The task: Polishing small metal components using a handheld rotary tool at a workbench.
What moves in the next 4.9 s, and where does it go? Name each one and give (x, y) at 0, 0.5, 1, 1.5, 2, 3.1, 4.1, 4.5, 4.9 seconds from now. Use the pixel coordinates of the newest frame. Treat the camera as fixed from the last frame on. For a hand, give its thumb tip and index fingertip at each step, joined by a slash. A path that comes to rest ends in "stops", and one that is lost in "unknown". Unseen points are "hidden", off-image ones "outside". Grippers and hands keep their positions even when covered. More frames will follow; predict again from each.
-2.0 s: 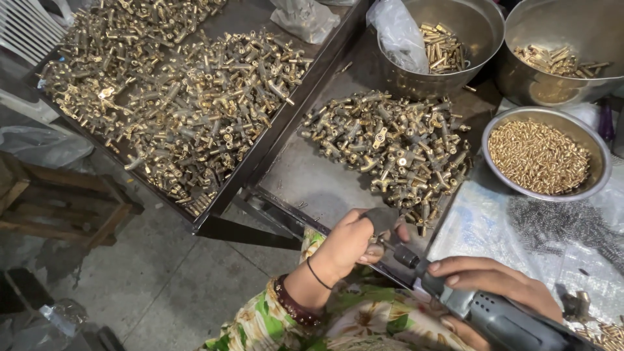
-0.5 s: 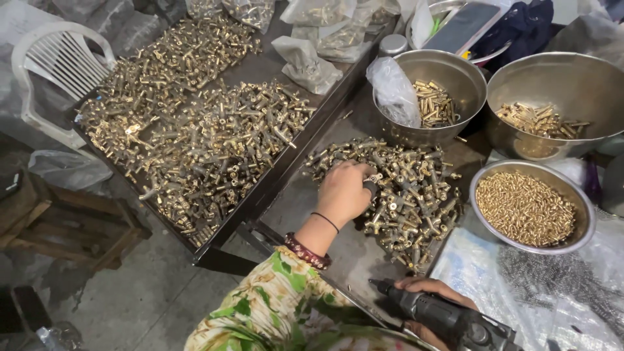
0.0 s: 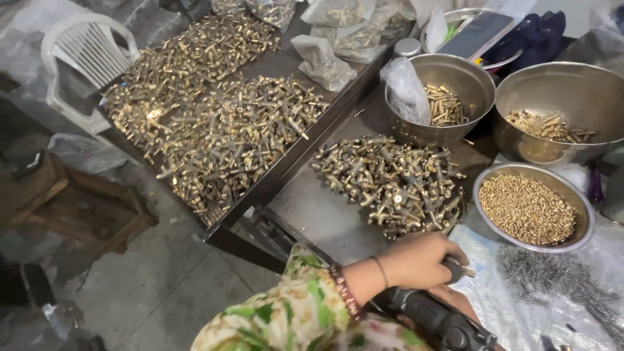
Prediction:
dark gray handheld rotary tool: (434, 314) (436, 312) (439, 310) (426, 310) (429, 297) (452, 313) (458, 326) (455, 328) (463, 317)
flanged brass valve fitting: (463, 270) (459, 270) (442, 269) stops
small brass fitting: hidden hidden hidden (327, 211) (344, 238) (365, 251) hidden hidden hidden
small brass fitting: hidden hidden hidden hidden hidden hidden (351, 228) (361, 240) (365, 254)
left hand: (450, 268)/(463, 262) (449, 260)/(463, 251) (324, 211)/(331, 191) (328, 222)/(329, 203) (348, 215)/(353, 223) (368, 231)/(383, 238) (347, 237)/(350, 219) (357, 267)/(365, 247) (366, 229)/(375, 245)

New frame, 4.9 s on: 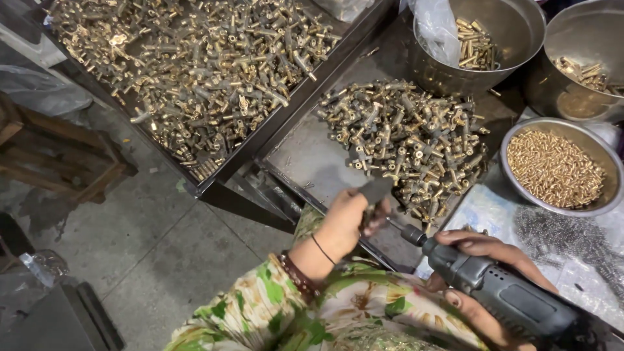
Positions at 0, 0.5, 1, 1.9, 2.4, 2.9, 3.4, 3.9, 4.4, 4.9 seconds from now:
dark gray handheld rotary tool: (499, 288) (494, 291) (464, 320) (473, 313) (500, 293) (509, 290) (510, 292) (505, 294) (501, 290) (503, 286)
small brass fitting: (375, 214) (378, 217) (377, 231) hidden hidden hidden hidden hidden hidden hidden
small brass fitting: hidden hidden hidden (355, 156) (376, 215) (376, 218) (376, 228) hidden hidden hidden
small brass fitting: hidden hidden hidden hidden (363, 177) (363, 177) (363, 177) (363, 177) (361, 195) (374, 217)
left hand: (378, 188)/(387, 205) (381, 192)/(393, 215) (386, 210)/(398, 221) (348, 179)/(364, 164) (383, 193)/(383, 199) (381, 184)/(395, 213) (387, 205)/(396, 218) (342, 153)/(344, 137) (363, 184)/(367, 175) (380, 187)/(389, 215)
right hand: (450, 294)/(464, 249) (448, 296)/(458, 253) (459, 323)/(428, 290) (435, 316)/(441, 282) (446, 302)/(463, 258) (461, 302)/(474, 255) (462, 305)/(471, 256) (455, 305)/(463, 256) (455, 298)/(464, 254) (456, 299)/(466, 250)

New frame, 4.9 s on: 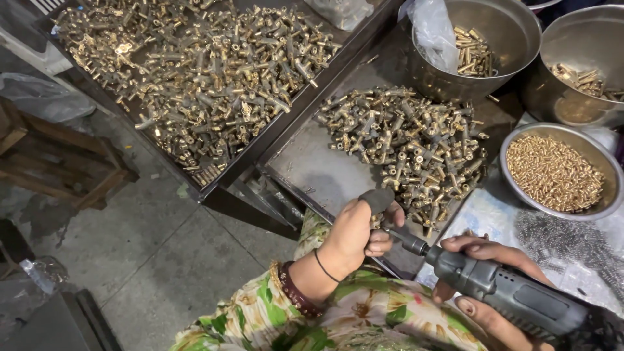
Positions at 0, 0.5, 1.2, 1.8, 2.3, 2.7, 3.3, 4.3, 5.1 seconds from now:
dark gray handheld rotary tool: (507, 291) (477, 319) (464, 327) (465, 278) (453, 249) (458, 220) (492, 266) (457, 264) (452, 280)
small brass fitting: (378, 222) (378, 232) (385, 236) hidden hidden hidden hidden hidden hidden
small brass fitting: hidden hidden hidden hidden hidden (368, 149) (366, 179) (330, 148) (326, 199)
left hand: (383, 192)/(393, 220) (387, 209)/(401, 223) (400, 216)/(411, 233) (265, 113)/(286, 95) (374, 160)/(376, 138) (354, 159)/(365, 147) (351, 181)/(363, 172) (335, 170)/(345, 166) (338, 193)/(341, 194)
right hand: (460, 304)/(470, 255) (453, 315)/(454, 280) (467, 331)/(439, 304) (469, 283)/(438, 255) (455, 257)/(436, 231) (441, 229)/(436, 199) (440, 268)/(469, 224) (395, 245)/(427, 207) (420, 277)/(430, 256)

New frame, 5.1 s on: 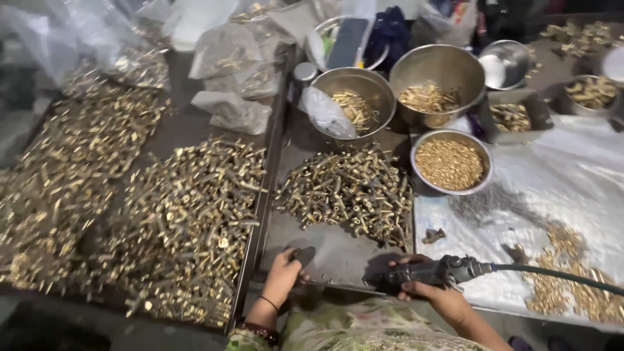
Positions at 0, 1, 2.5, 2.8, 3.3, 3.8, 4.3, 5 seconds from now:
dark gray handheld rotary tool: (427, 273) (456, 271) (425, 297) (439, 275) (447, 263) (409, 258) (397, 269) (415, 256)
small brass fitting: (300, 265) (332, 253) hidden hidden hidden hidden hidden hidden
small brass fitting: hidden hidden hidden hidden (312, 165) (303, 241) (302, 243) (295, 235)
left hand: (307, 255)/(309, 252) (322, 224)/(341, 244) (238, 218)/(234, 210) (302, 198)/(302, 180) (310, 178)/(314, 164) (300, 213)/(314, 236) (295, 220)/(309, 232) (284, 210)/(302, 227)
right hand: (407, 286)/(402, 264) (432, 299)/(424, 250) (409, 304)/(400, 277) (420, 285)/(418, 258) (425, 272)/(422, 240) (373, 279)/(372, 240) (372, 286)/(364, 251) (385, 281)/(385, 238)

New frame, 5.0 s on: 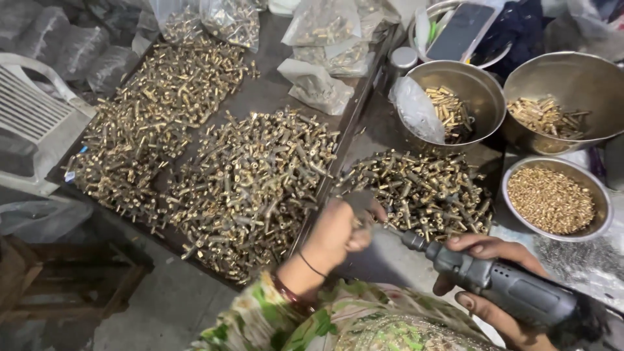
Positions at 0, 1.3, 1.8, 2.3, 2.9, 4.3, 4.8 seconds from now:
dark gray handheld rotary tool: (505, 286) (480, 335) (492, 308) (508, 305) (474, 288) (490, 287) (489, 293)
small brass fitting: (366, 220) (375, 252) hidden hidden hidden hidden hidden
small brass fitting: hidden hidden hidden (368, 188) (360, 241) (358, 235) (361, 240)
left hand: (361, 193)/(374, 215) (392, 231)/(404, 252) (317, 179)/(309, 159) (368, 200)/(374, 190) (360, 213)/(370, 237) (350, 203)/(377, 221) (360, 216)/(381, 222)
right hand: (458, 298)/(474, 255) (467, 334)/(452, 314) (457, 310)/(462, 278) (470, 306)/(480, 272) (432, 303)/(437, 261) (448, 300)/(454, 252) (447, 308)/(454, 259)

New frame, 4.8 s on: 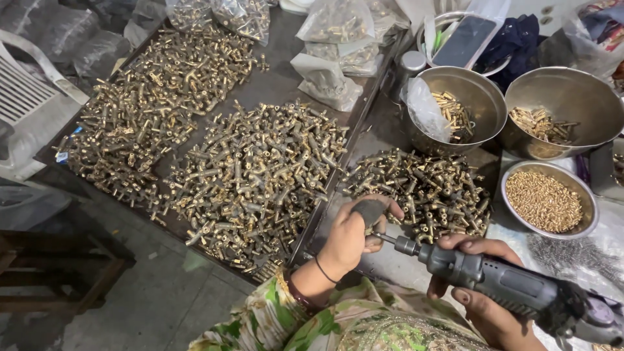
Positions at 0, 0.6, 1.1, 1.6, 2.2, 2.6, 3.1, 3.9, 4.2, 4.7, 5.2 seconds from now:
dark gray handheld rotary tool: (499, 280) (461, 317) (466, 308) (478, 300) (479, 300) (506, 285) (476, 257) (504, 282) (487, 287) (492, 266) (493, 269)
left hand: (372, 207)/(392, 213) (385, 209)/(398, 230) (380, 208)/(392, 226) (377, 203)/(395, 219) (381, 209)/(397, 223) (372, 199)/(388, 216) (470, 294)/(466, 225) (365, 203)/(384, 216) (361, 202)/(383, 226) (361, 211)/(380, 216) (360, 213)/(380, 217)
right hand: (458, 295)/(466, 249) (455, 328)/(436, 302) (453, 313)/(437, 291) (442, 303)/(445, 277) (451, 299)/(444, 274) (452, 294)/(459, 255) (436, 267)/(445, 245) (449, 290)/(456, 249) (443, 299)/(446, 259) (454, 280)/(453, 239) (454, 282)/(452, 239)

